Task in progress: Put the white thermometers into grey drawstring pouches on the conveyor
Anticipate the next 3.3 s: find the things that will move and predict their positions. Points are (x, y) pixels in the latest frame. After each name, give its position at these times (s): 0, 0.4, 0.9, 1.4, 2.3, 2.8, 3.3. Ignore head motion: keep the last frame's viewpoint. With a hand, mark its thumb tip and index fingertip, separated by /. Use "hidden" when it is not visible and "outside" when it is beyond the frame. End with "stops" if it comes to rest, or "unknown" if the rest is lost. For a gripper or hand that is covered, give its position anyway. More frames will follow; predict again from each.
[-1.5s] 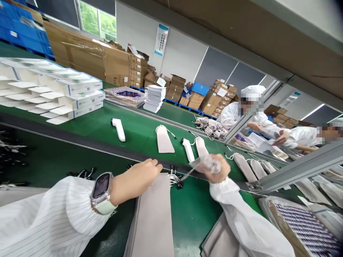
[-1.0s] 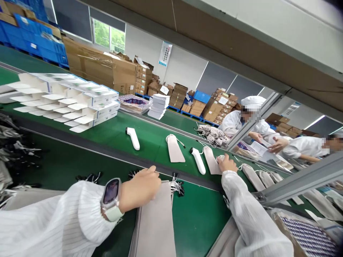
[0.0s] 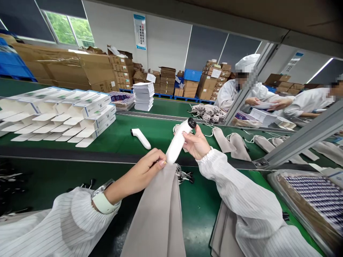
grey drawstring pouch: (150, 214) (137, 210) (147, 214) (198, 143) (263, 147) stops
white thermometer: (141, 138) (141, 138) (141, 138) (141, 138) (176, 141) (173, 141) (172, 141)
grey drawstring pouch: (175, 223) (175, 223) (175, 223) (175, 223) (175, 223) (166, 219) (160, 209)
left hand: (165, 160)/(164, 168) (158, 150)/(158, 154) (164, 162)/(177, 163) (175, 234)/(187, 231) (160, 182)/(160, 187) (158, 185)/(158, 190) (165, 161)/(161, 168)
right hand: (183, 134)/(188, 126) (167, 150)/(167, 162) (157, 193)/(149, 169) (198, 139)/(202, 132) (171, 138)/(179, 126) (176, 130)/(182, 124) (177, 128)/(173, 127)

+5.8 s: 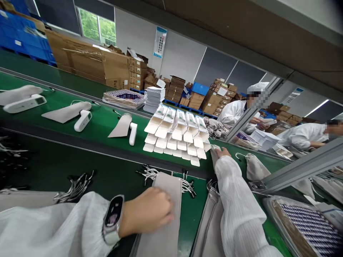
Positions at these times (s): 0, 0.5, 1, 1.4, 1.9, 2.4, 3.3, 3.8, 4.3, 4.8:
white thermometer: (133, 133) (133, 133) (133, 133) (133, 133) (156, 138) (233, 96) hidden hidden hidden hidden
grey drawstring pouch: (165, 218) (165, 218) (165, 218) (165, 218) (165, 218) (165, 218) (153, 196) (169, 195) (203, 148) (253, 163)
white thermometer: (83, 121) (83, 121) (83, 121) (83, 121) (83, 121) (83, 121) (83, 121) (83, 121) (83, 121) (165, 138)
left hand: (173, 212)/(169, 211) (170, 177)/(168, 172) (166, 176)/(167, 170) (160, 172)/(164, 175) (159, 175)/(165, 175) (161, 176)/(163, 177) (164, 154)/(159, 158) (162, 147)/(163, 160) (168, 215)/(174, 215) unknown

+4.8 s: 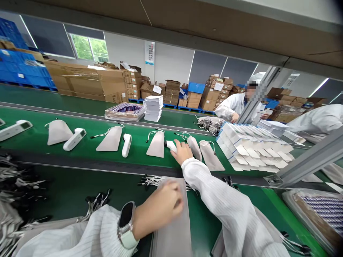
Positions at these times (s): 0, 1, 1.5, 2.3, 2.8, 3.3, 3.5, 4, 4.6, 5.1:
white thermometer: (172, 146) (181, 153) hidden hidden hidden hidden hidden hidden hidden hidden
grey drawstring pouch: (174, 223) (177, 223) (158, 200) (203, 141) (265, 161) stops
white thermometer: (126, 145) (126, 145) (126, 145) (126, 145) (126, 145) (189, 136) (185, 141) (174, 155) hidden hidden
grey drawstring pouch: hidden hidden (193, 216) (193, 216) (193, 216) (193, 216) (189, 214) (183, 206) (190, 206) (201, 151)
right hand: (174, 151)/(176, 142) (177, 145)/(183, 134) (172, 147)/(169, 154) (202, 133)/(207, 132) (187, 148)/(188, 141) (186, 144)/(194, 130) (181, 149)/(192, 127) (172, 150)/(172, 154) (198, 133)/(191, 144) (192, 146)/(194, 142)

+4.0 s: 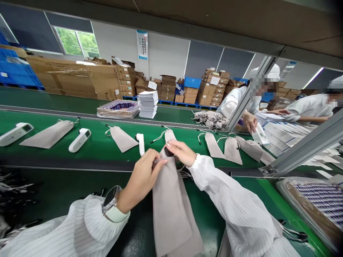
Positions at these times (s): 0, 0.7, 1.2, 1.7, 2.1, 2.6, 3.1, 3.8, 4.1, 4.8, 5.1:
grey drawstring pouch: (170, 203) (176, 204) (193, 145) (254, 153) stops
white thermometer: (140, 143) (140, 143) (140, 143) (140, 143) (180, 143) (185, 140) (174, 146) hidden hidden hidden hidden
grey drawstring pouch: (193, 228) (193, 228) (193, 228) (193, 228) (193, 228) (185, 213) (180, 210) (169, 197) (165, 209) (221, 150) (221, 150)
white thermometer: (79, 140) (79, 140) (79, 140) (79, 140) (79, 140) (79, 140) (79, 140) (79, 140) (79, 140) (79, 140) (174, 144)
grey drawstring pouch: hidden hidden hidden hidden hidden hidden hidden (194, 211) (194, 211) (180, 212) (165, 222)
left hand: (165, 160)/(160, 165) (164, 170)/(159, 190) (193, 218)/(200, 201) (178, 192)/(180, 189) (174, 185)/(173, 187) (176, 176)/(168, 180) (172, 169)/(168, 174) (157, 162)/(151, 173) (158, 154)/(164, 164) (181, 203)/(178, 207) (176, 192)/(181, 185)
right hand: (165, 146)/(165, 150) (192, 128)/(186, 139) (186, 141)/(188, 137) (179, 147)/(179, 140) (181, 149)/(181, 142) (179, 137)/(188, 119) (175, 135)/(175, 127) (186, 133)/(182, 140) unknown

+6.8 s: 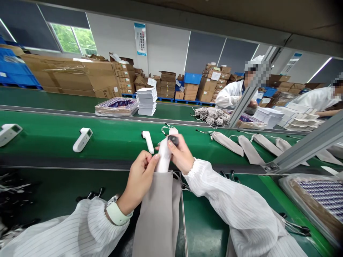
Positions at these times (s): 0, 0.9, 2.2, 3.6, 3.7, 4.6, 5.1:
grey drawstring pouch: (154, 214) (133, 218) (225, 139) (270, 149) stops
white thermometer: (148, 141) (148, 141) (148, 141) (176, 145) (175, 146) (160, 157) hidden
grey drawstring pouch: (176, 211) (176, 211) (159, 218) (168, 217) (170, 217) (147, 214) (183, 204)
left hand: (157, 155)/(151, 165) (145, 144)/(136, 158) (161, 190)/(165, 182) (170, 178)/(165, 181) (170, 179)/(163, 183) (162, 160)/(155, 168) (159, 159)/(153, 175)
right hand: (169, 142)/(168, 141) (144, 177)/(143, 183) (222, 138)/(228, 135) (175, 143)/(182, 125) (174, 144)/(180, 125) (164, 153)/(163, 161) (187, 134)/(184, 139)

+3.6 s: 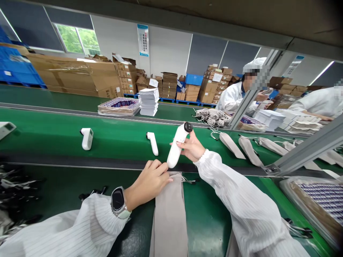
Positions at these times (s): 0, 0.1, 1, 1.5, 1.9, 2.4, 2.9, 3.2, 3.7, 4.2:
white thermometer: (178, 145) (177, 146) (163, 156) hidden hidden hidden hidden hidden hidden hidden
grey drawstring pouch: (170, 216) (171, 216) (151, 211) (186, 201) (199, 152) (221, 150) stops
white thermometer: (153, 143) (153, 143) (153, 143) (153, 143) (153, 143) (192, 146) (190, 141) (180, 145) (175, 151) hidden
grey drawstring pouch: hidden hidden (174, 215) (174, 215) (174, 215) (174, 215) (191, 214) (194, 211) (194, 219) (177, 218)
left hand: (172, 178)/(166, 181) (172, 179)/(164, 182) (164, 160)/(157, 167) (162, 158)/(156, 174) (177, 183)/(181, 173) (171, 180)/(171, 183) (166, 183)/(165, 184) (167, 183)/(167, 186) (173, 179)/(171, 185) (166, 162)/(164, 170)
right hand: (177, 144)/(184, 126) (176, 144)/(182, 126) (166, 153)/(165, 160) (188, 134)/(185, 140) (190, 139)/(196, 129) (195, 142)/(197, 137) (187, 140)/(193, 130) (178, 144)/(183, 129) (173, 148)/(178, 134) (164, 156)/(165, 169)

